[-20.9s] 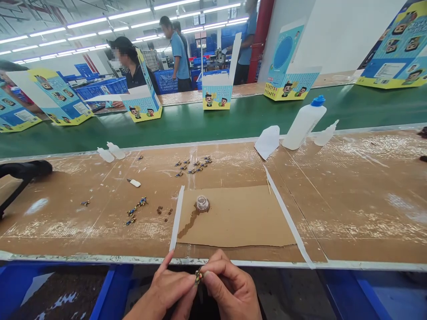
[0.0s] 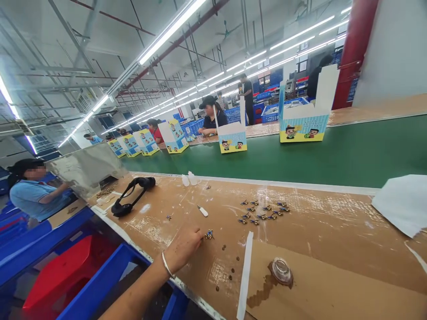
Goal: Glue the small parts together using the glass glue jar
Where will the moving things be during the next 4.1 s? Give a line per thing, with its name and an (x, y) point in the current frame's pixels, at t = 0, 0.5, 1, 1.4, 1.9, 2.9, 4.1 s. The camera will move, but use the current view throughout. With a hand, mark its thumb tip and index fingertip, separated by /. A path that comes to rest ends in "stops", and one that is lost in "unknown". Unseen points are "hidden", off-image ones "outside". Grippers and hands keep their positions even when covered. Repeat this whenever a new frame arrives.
small blue and yellow figurine: hidden (214, 254) (234, 268) (251, 267) (285, 263) (289, 264) outside
left hand: (207, 241)/(205, 242) (213, 254)/(211, 253) (230, 265)/(229, 264) (244, 276)/(249, 273) (280, 261)/(284, 265) (281, 257)/(289, 267) outside

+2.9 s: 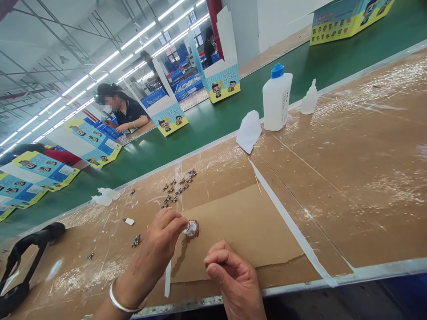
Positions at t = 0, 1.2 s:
small blue and yellow figurine: (188, 223) (201, 284)
left hand: (182, 223)/(188, 226) (198, 293)/(198, 288)
right hand: (211, 265)/(207, 265) (216, 285)/(209, 277)

